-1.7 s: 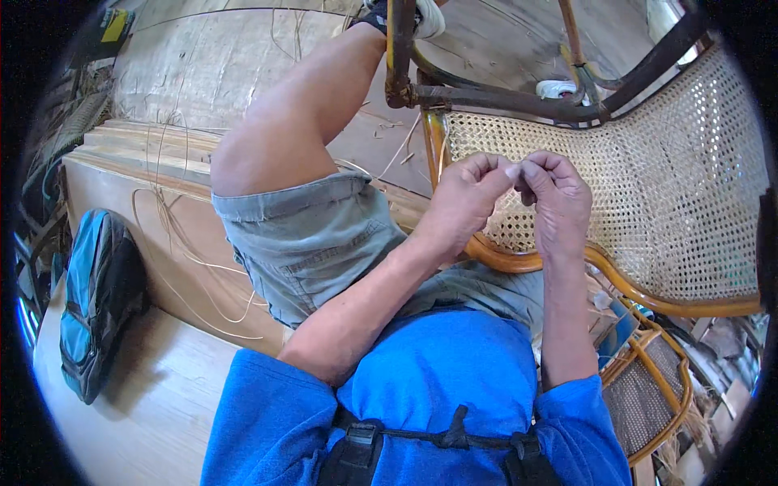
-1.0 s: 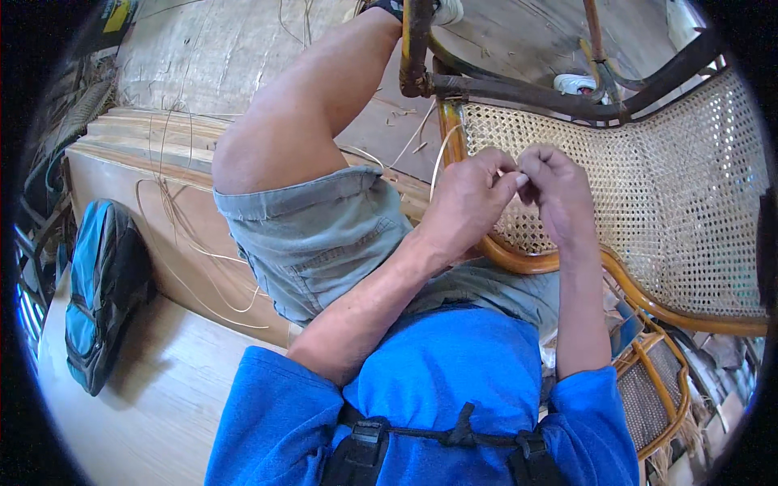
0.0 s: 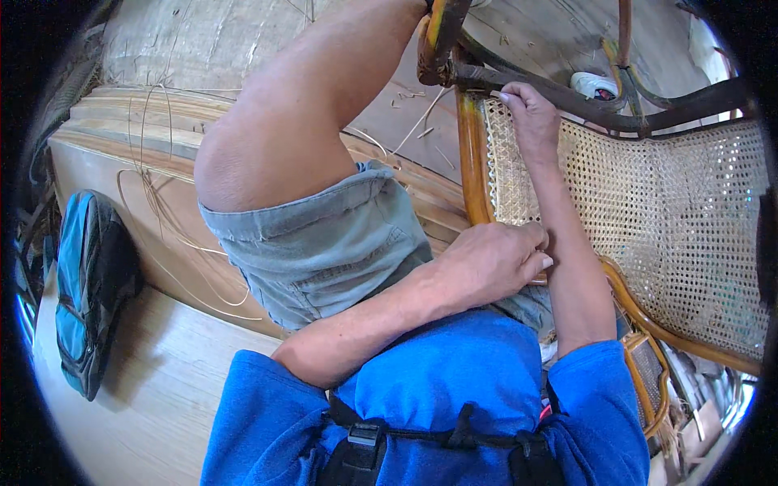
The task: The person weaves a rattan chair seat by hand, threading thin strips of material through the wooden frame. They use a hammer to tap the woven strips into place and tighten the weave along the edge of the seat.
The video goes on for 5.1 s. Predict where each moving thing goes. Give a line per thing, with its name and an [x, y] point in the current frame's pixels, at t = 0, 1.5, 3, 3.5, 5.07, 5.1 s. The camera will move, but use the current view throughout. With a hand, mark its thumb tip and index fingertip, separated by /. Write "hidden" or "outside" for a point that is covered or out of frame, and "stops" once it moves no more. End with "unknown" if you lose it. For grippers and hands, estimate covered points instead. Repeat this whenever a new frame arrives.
thin rattan strip: [523, 170] [504, 156] [507, 162] [507, 162] [484, 193] [484, 193]
left hand: [543, 261]/[536, 246] [548, 256]/[542, 240] [484, 130]/[482, 138] [481, 136]/[459, 143] [483, 155]/[479, 164] [482, 156]/[478, 165]
right hand: [505, 95]/[504, 92] [507, 99]/[502, 91] [555, 326]/[555, 322] [528, 331]/[535, 327] [535, 155]/[539, 171] [537, 154]/[539, 170]

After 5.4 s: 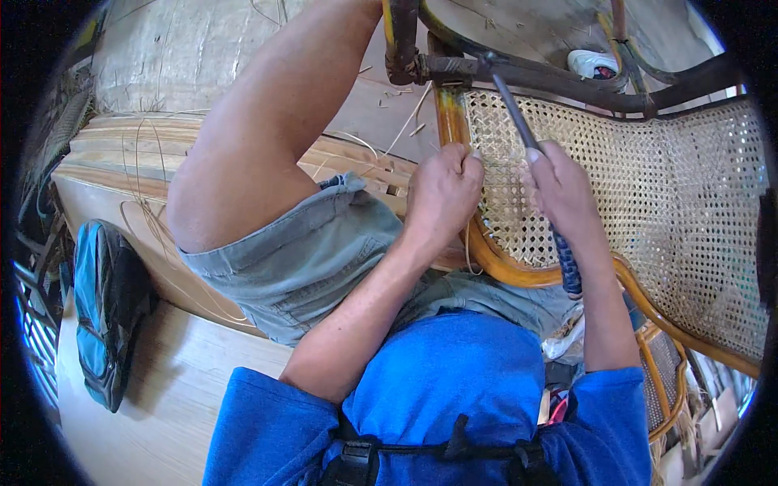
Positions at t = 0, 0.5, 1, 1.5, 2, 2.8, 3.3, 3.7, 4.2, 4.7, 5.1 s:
hammer with blue wrapped handle: [540, 164] [547, 172] [532, 177] [528, 177] [552, 181] [594, 161] [593, 172] [595, 183] stops
thin rattan strip: [469, 194] [479, 167] [481, 167] [481, 172] [470, 181] stops
left hand: [472, 154]/[464, 169] [476, 157]/[465, 129] [478, 150]/[467, 137] [477, 151]/[466, 139] [439, 107]/[427, 111] [440, 91]/[439, 90] [416, 92]/[427, 90] [421, 87]/[435, 80] [425, 88]/[436, 85] [421, 123]/[430, 124] [421, 159]/[421, 162]
right hand: [532, 154]/[534, 167] [534, 184]/[542, 177] [520, 173]/[530, 178] [514, 175]/[529, 186] [539, 177]/[544, 184] [593, 169]/[597, 159] [593, 168]/[595, 147] [478, 97]/[471, 85] [474, 96]/[465, 82] [518, 100]/[509, 90] [558, 173]/[551, 161]

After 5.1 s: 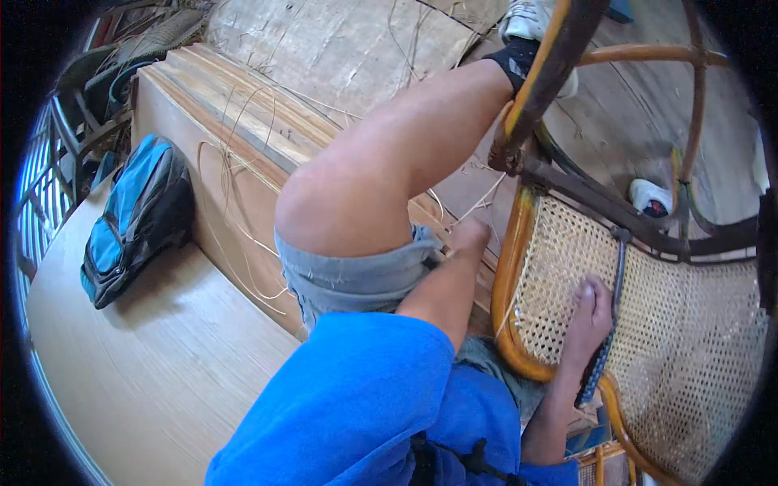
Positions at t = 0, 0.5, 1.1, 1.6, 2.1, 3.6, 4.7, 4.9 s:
thin rattan strip: [520, 273] [520, 273] [520, 273] [520, 273] [530, 269] [546, 262] [552, 264] [555, 263]
small nail: hidden hidden hidden [540, 284] [571, 219] hidden hidden hidden
left hand: [479, 229]/[478, 231] [490, 209]/[485, 213] [498, 178]/[494, 177] [534, 286]/[533, 277] [535, 270]/[527, 290] [546, 297]/[530, 314] [564, 294]/[546, 305] [566, 294]/[549, 304]
right hand: [589, 289]/[588, 277] [590, 290]/[588, 280] [590, 250]/[588, 240] [536, 295]/[536, 279] [579, 221]/[575, 215] [545, 205]/[547, 197] [554, 217]/[542, 208] [553, 219]/[542, 207]

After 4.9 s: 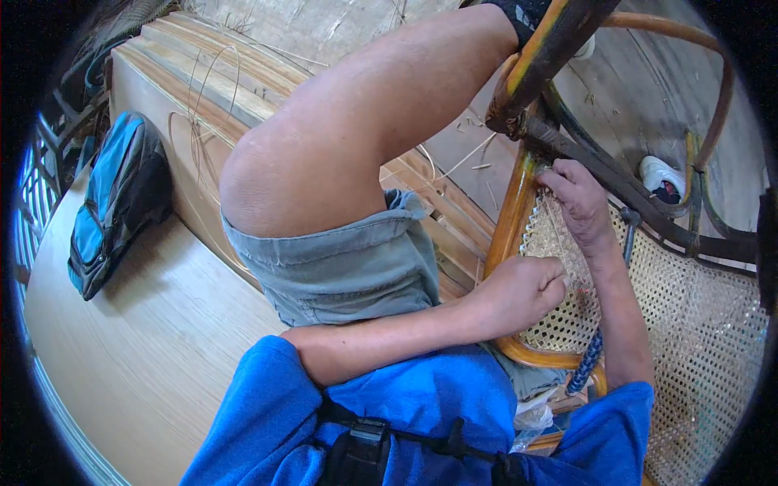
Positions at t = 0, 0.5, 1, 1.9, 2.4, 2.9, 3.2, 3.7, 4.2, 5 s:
hammer with blue wrapped handle: [617, 286] [617, 286] [617, 286] [617, 286] [617, 286] [617, 286] [617, 286] [617, 286] [591, 301] [556, 274]
thin rattan strip: [556, 243] [564, 244] [552, 248] [559, 253] [558, 253] [558, 253] [558, 256] [538, 248] [523, 253] [529, 239]
left hand: [565, 281]/[545, 288] [572, 282]/[555, 286] [570, 284]/[559, 291] [579, 285]/[574, 290] [576, 286]/[570, 291] [578, 286]/[573, 292] [575, 292]/[568, 295] [547, 265]/[546, 264] [511, 255]/[519, 219] [511, 260]/[515, 225]
right hand: [555, 190]/[544, 176] [559, 189]/[546, 175] [563, 183]/[564, 191] [565, 181]/[566, 192] [565, 180]/[566, 189] [564, 181]/[567, 187] [562, 178]/[569, 190] [630, 257]/[636, 258] [580, 308]/[575, 306] [544, 278]/[554, 285]

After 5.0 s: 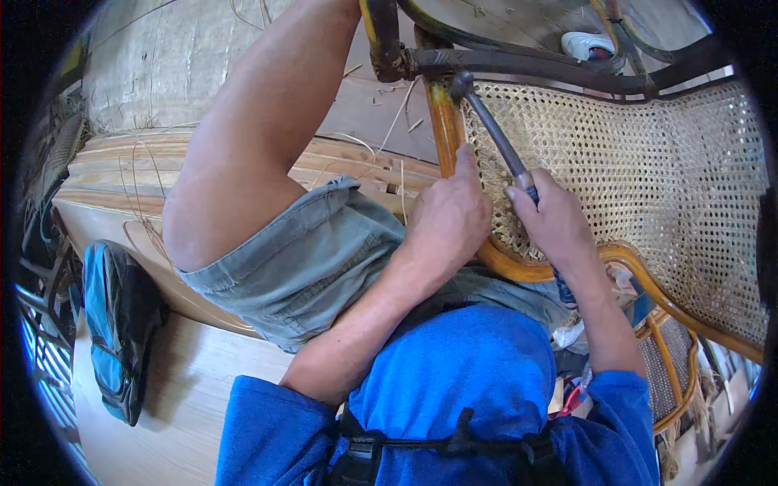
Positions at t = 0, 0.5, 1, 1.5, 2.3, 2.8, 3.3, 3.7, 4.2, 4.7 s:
hammer with blue wrapped handle: [524, 180] [524, 181] [553, 168] [531, 166] [521, 159] [531, 154] [574, 176] [591, 178] [584, 169] [584, 169]
thin rattan strip: [472, 158] [470, 162] [468, 155] [463, 124] [463, 121] [465, 117] [455, 143] [465, 162] stops
small nail: hidden hidden hidden hidden hidden hidden hidden hidden [487, 185] [535, 192]
left hand: [472, 191]/[459, 157] [472, 196]/[456, 158] [474, 186]/[458, 152] [468, 159]/[449, 124] [469, 165]/[453, 126] [471, 162]/[454, 125] [457, 168]/[442, 154] [371, 126]/[438, 125] [380, 146]/[492, 133] [529, 207]/[533, 205]
right hand: [514, 190]/[530, 193] [511, 191]/[531, 193] [542, 182]/[552, 176] [522, 187]/[536, 179] [511, 175]/[528, 180] [520, 167]/[535, 174] [565, 184]/[574, 178] [605, 161]/[614, 140] [492, 192]/[503, 158] [552, 183]/[547, 170]

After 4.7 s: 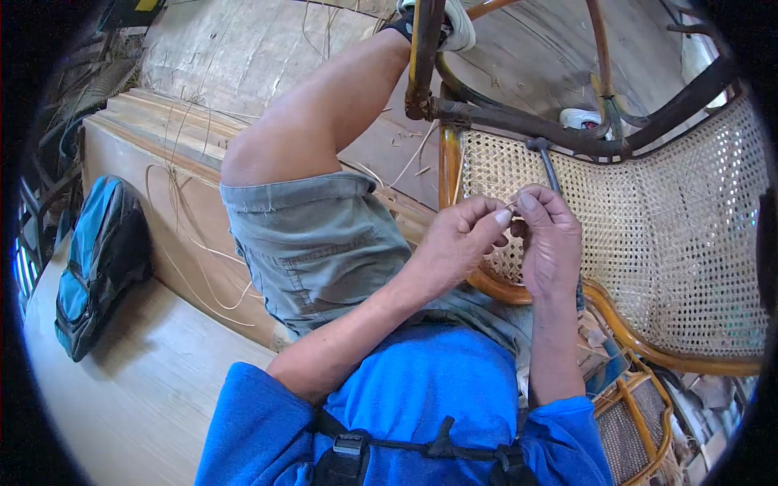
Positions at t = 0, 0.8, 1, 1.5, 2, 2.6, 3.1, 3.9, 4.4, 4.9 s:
thin rattan strip: [459, 176] [463, 176] [459, 170] [457, 167] [461, 173] [473, 176] [481, 175] [492, 178] [464, 168] [485, 177]
small nail: [512, 207] [508, 170] [479, 143] [462, 144] hidden hidden hidden hidden hidden hidden
left hand: [506, 215]/[510, 220] [461, 197]/[448, 173] [458, 187]/[449, 175] [449, 183]/[447, 171] [456, 195]/[453, 184] [478, 205]/[478, 191] [488, 206]/[488, 192] [495, 204]/[495, 204] [470, 199]/[463, 188] [497, 211]/[494, 194]
right hand: [525, 199]/[522, 191] [513, 166]/[509, 163] [484, 143]/[480, 138] [469, 146]/[467, 140] [473, 151]/[467, 142] [477, 151]/[465, 142] [482, 156]/[467, 148] [479, 157]/[464, 148] [479, 136]/[486, 155] [478, 147]/[487, 155]

